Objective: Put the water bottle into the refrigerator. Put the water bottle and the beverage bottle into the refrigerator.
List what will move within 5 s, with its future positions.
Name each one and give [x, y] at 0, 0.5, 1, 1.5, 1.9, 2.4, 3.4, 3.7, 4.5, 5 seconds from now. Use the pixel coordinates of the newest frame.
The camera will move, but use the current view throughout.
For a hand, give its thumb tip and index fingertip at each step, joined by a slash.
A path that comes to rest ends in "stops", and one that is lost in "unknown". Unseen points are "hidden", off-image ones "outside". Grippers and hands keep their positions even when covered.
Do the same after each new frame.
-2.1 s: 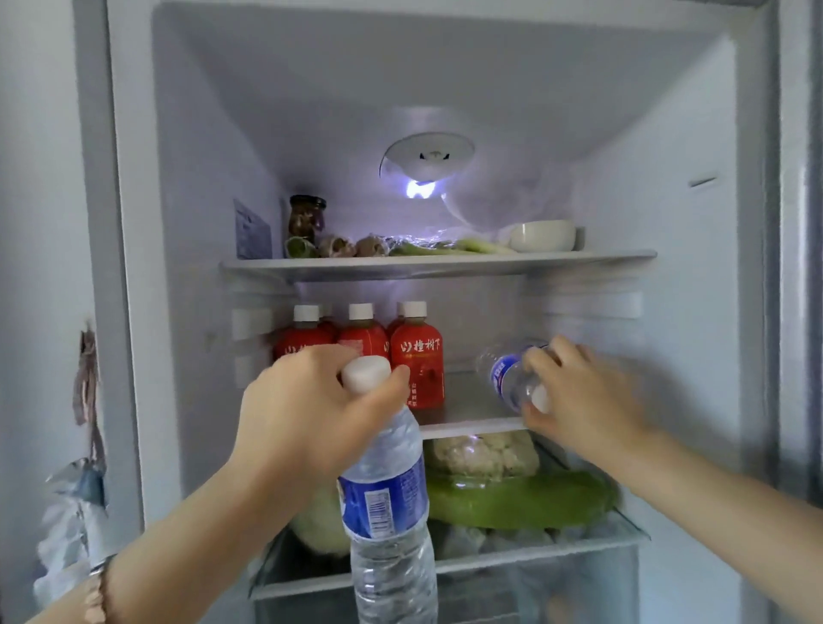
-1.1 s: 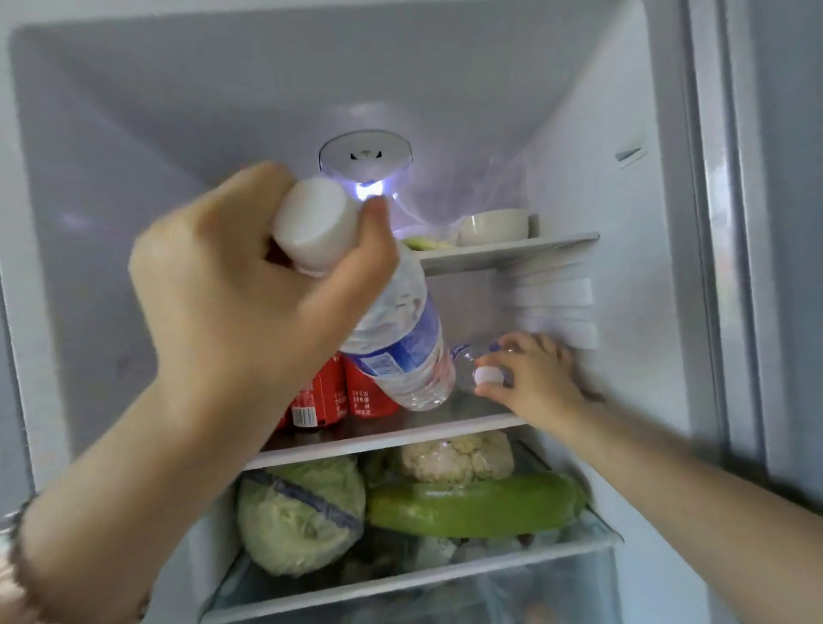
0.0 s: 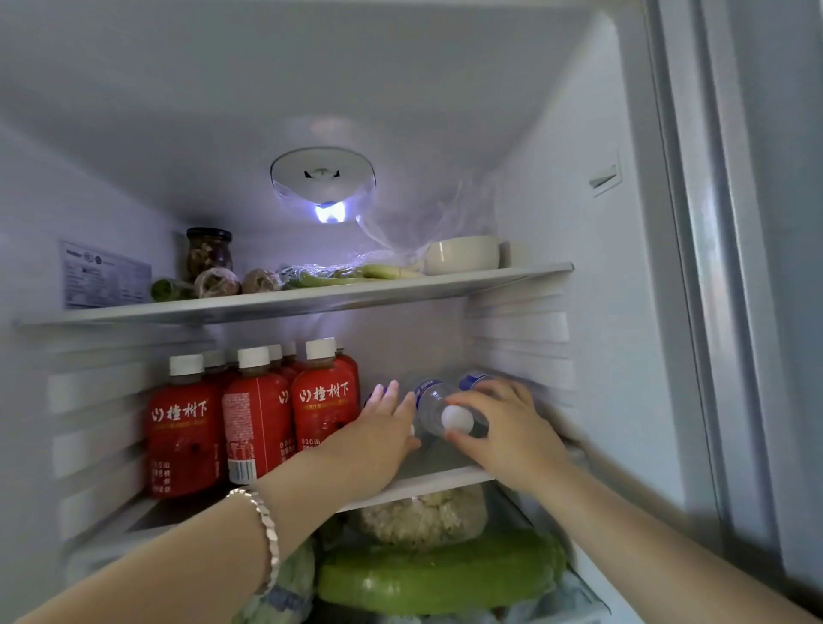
clear water bottle with blue label: [438, 407] [433, 405] [468, 430] stops
clear water bottle with blue label: [401, 418] [378, 415] [407, 443] stops
left hand: [416, 432]/[411, 379] [398, 447]/[392, 402] outside unknown
right hand: [443, 423]/[441, 386] [447, 428]/[445, 393] outside unknown

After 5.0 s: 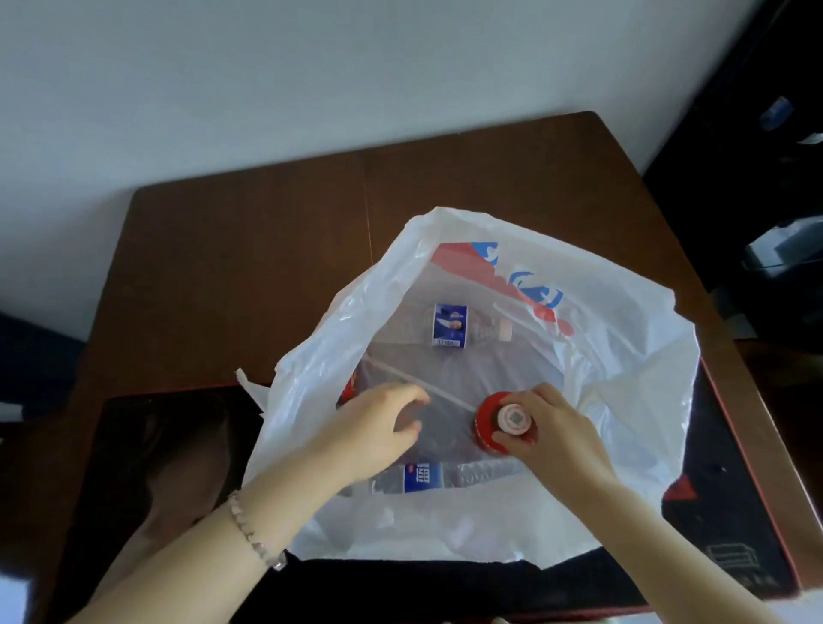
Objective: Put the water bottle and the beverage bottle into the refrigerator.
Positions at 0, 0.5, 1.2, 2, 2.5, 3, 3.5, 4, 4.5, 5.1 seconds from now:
clear water bottle with blue label: [431, 476] [437, 471] [401, 434] [701, 603] hidden hidden hidden hidden hidden hidden
left hand: [420, 417]/[432, 400] [392, 439]/[384, 470] [435, 430]/[387, 424] outside unknown
right hand: [490, 433]/[499, 403] [492, 438]/[501, 405] [484, 414]/[516, 395] unknown

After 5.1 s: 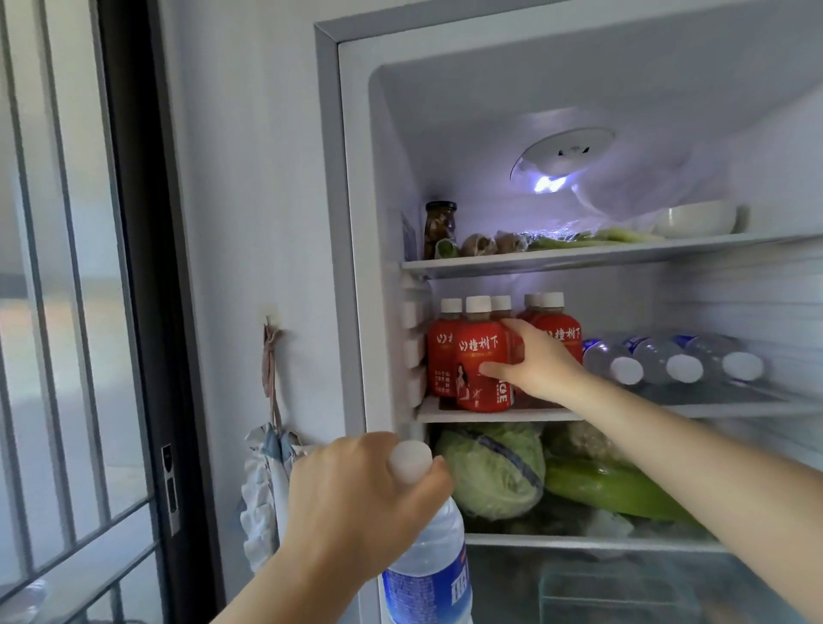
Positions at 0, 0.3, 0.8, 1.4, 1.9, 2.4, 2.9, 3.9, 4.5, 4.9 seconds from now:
clear water bottle with blue label: [426, 576] [419, 581] [656, 509] [770, 297] [695, 322] [669, 319] [661, 315] hidden hidden hidden
left hand: [446, 471]/[378, 487] [437, 450]/[378, 488] [666, 393]/[595, 422] [633, 405]/[629, 414] [624, 402]/[630, 390] [630, 400]/[635, 388] [628, 400]/[630, 401] unknown
right hand: [473, 365]/[488, 322] [475, 413]/[492, 347] [614, 522]/[610, 426] [748, 336]/[789, 257] [700, 322]/[663, 316] [696, 335]/[670, 305] [698, 351]/[681, 313] unknown

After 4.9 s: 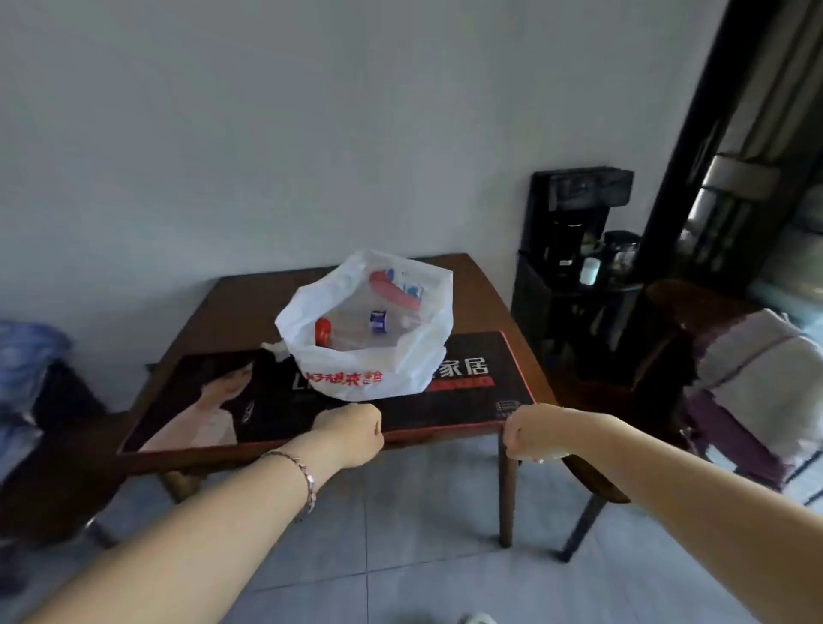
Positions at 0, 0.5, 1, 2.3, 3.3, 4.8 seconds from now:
red juice bottle with white cap: [323, 332] [323, 332] [323, 332] [319, 319] [357, 350] [339, 286]
left hand: [379, 428]/[376, 442] [350, 318]/[350, 307] [313, 300]/[327, 279] [337, 335]/[334, 327] [352, 365]/[353, 345] [352, 285]/[355, 275]
right hand: [511, 449]/[512, 452] [418, 314]/[413, 316] [392, 320]/[398, 305] [362, 289]/[370, 290] [377, 294]/[385, 294] [375, 293]/[386, 295]

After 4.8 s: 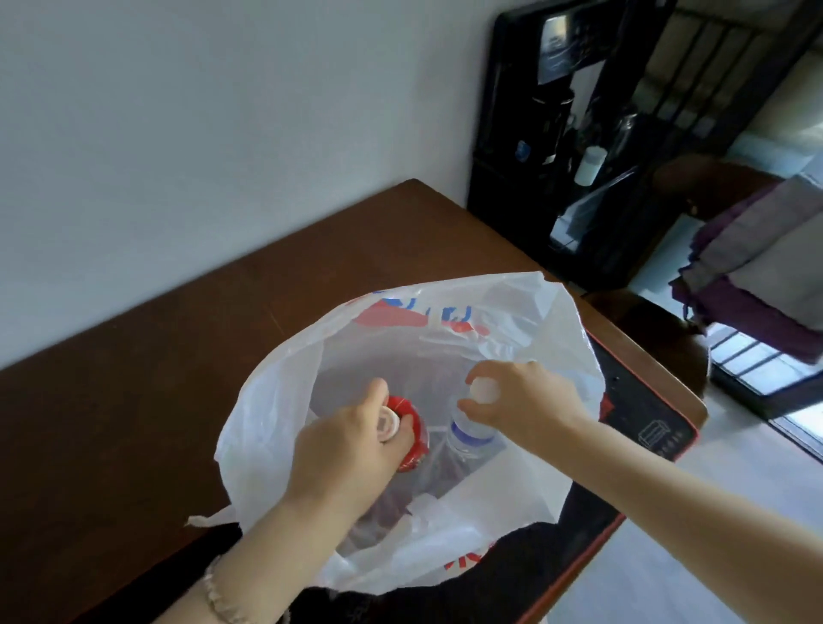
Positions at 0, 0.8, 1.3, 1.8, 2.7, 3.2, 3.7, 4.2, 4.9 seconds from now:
clear water bottle with blue label: [473, 425] outside hidden hidden hidden hidden hidden hidden hidden
red juice bottle with white cap: [401, 434] outside hidden hidden hidden hidden hidden hidden hidden
left hand: [421, 409]/[395, 369] outside unknown
right hand: [453, 386]/[461, 370] outside unknown

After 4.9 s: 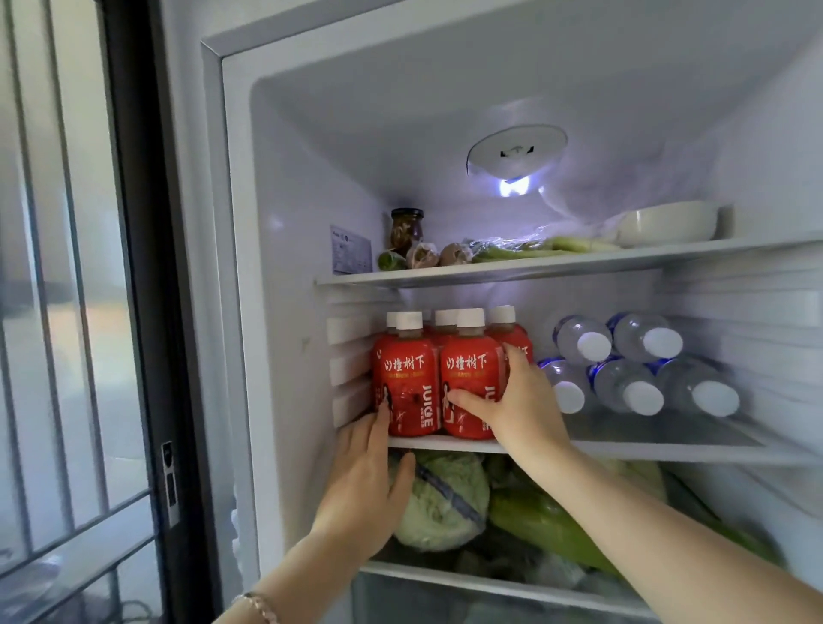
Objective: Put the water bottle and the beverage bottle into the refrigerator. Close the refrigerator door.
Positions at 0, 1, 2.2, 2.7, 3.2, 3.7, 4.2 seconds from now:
gray refrigerator door with magnets: outside outside outside outside [757, 561] [549, 434] [574, 416]

